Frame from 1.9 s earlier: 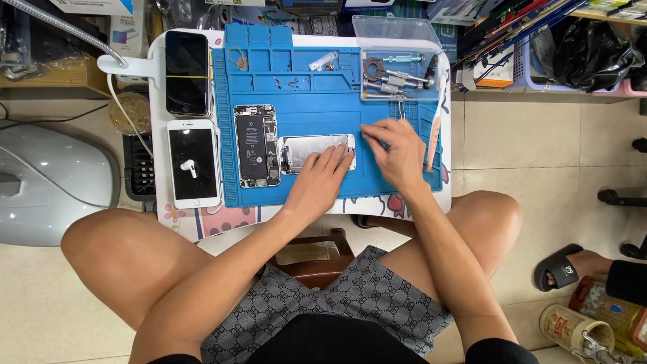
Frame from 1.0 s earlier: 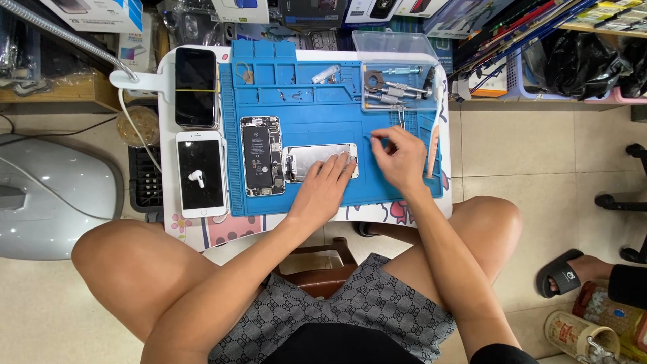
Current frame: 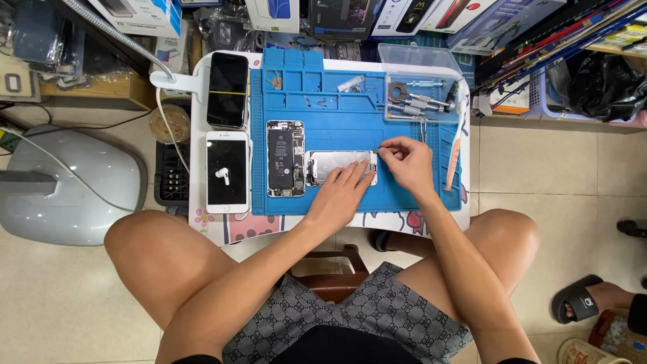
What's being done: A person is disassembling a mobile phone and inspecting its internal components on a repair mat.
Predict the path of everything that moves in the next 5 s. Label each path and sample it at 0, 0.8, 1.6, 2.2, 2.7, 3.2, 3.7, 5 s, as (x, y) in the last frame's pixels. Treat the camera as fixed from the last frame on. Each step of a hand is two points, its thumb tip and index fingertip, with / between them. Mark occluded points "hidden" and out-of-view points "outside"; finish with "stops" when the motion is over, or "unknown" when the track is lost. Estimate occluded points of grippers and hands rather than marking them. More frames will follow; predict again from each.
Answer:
detached phone screen assembly: (341, 168) (340, 168) (341, 168) (341, 169) (342, 168) (344, 168) (354, 165) (353, 152)
small thin metal blade: hidden hidden hidden hidden hidden hidden (399, 152) (385, 154)
left hand: (358, 188)/(373, 173) (356, 190)/(373, 174) (355, 192)/(373, 173) (354, 193)/(372, 175) (358, 191)/(362, 165) (345, 189)/(343, 151) (350, 174)/(360, 156) (357, 154)/(358, 151)
right hand: (386, 151)/(383, 145) (382, 153)/(382, 148) (384, 155)/(389, 148) (388, 148)/(381, 145) (386, 161)/(383, 159) (399, 160)/(391, 154) (402, 149)/(399, 141) (390, 153)/(387, 145)

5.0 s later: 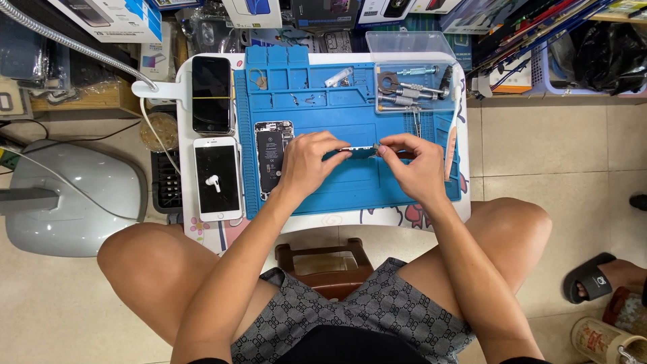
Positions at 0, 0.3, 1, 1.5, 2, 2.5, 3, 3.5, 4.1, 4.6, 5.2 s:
detached phone screen assembly: (344, 150) (343, 149) (341, 151) (343, 153) (342, 154) (341, 156) (341, 156) (338, 156) (336, 154) (330, 154) (328, 154)
small thin metal blade: (376, 150) (371, 152) (367, 153) (367, 154) (363, 155) (359, 157) (360, 156) (351, 157) (352, 155) (349, 154) (345, 156)
left hand: (348, 151)/(349, 148) (350, 152)/(349, 150) (349, 153)/(349, 152) (350, 154)/(349, 154) (349, 155)/(350, 154) (347, 156)/(350, 155) (346, 157)/(349, 154) (342, 159)/(348, 141) (341, 159)/(347, 139) (332, 157)/(339, 151) (332, 159)/(338, 153)
right hand: (382, 148)/(378, 140) (378, 152)/(373, 144) (374, 152)/(368, 144) (372, 153)/(372, 144) (370, 156)/(371, 149) (365, 157)/(367, 151) (365, 154)/(369, 148) (354, 154)/(358, 149) (357, 152)/(360, 147) (354, 151)/(358, 146) (351, 153)/(354, 147)

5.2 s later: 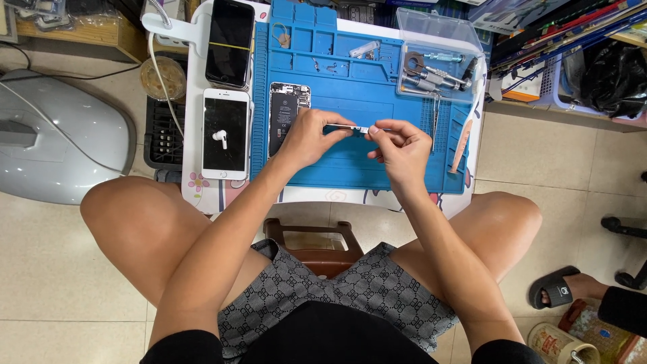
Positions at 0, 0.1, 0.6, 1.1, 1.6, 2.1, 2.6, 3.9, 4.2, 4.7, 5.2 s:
left hand: (350, 132)/(358, 126) (350, 132)/(358, 127) (350, 130)/(357, 126) (351, 132)/(359, 129) (363, 135)/(374, 132) stops

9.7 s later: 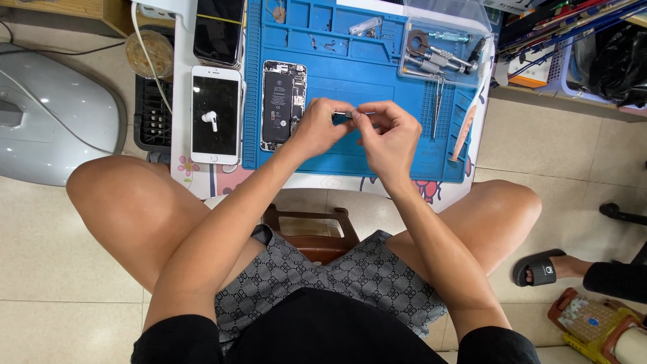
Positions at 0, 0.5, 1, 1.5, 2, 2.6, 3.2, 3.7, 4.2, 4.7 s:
detached phone screen assembly: (350, 114) (356, 116) (356, 117) (354, 116) (354, 115) (353, 117) (368, 119) (338, 65) (336, 80) (366, 103)
pink and white toothbrush: (471, 110) (471, 110) (471, 110) (471, 110) (471, 110) (471, 110) (471, 110) (471, 110) (482, 108) (464, 130)
small thin metal blade: hidden (370, 119) (365, 118) (362, 117) hidden hidden (416, 120) (413, 128) (409, 134) (409, 134)
left hand: (358, 120)/(361, 122) (363, 123)/(370, 118) (361, 123)/(369, 119) (361, 122)/(369, 120) (361, 122)/(368, 120) (363, 122)/(368, 120) (360, 121)/(367, 115) (328, 79)/(328, 68) (325, 90)/(325, 82) (356, 110)/(358, 104)
right hand: (359, 113)/(358, 108) (376, 116)/(378, 108) (374, 115)/(373, 107) (370, 115)/(370, 107) (367, 114)/(369, 105) (365, 115)/(367, 107) (427, 118)/(424, 112) (410, 115)/(415, 113) (465, 110)/(473, 111) (414, 122)/(415, 110)

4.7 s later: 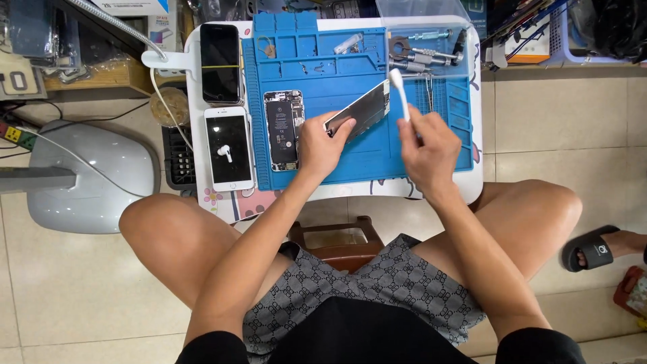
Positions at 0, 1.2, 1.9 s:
pink and white toothbrush: (408, 119) (400, 126) (402, 150)
left hand: (350, 120)/(351, 114) (344, 121)/(338, 119) (312, 108)/(327, 120)
right hand: (404, 120)/(403, 109) (380, 136)/(380, 126) (374, 155)/(370, 149)

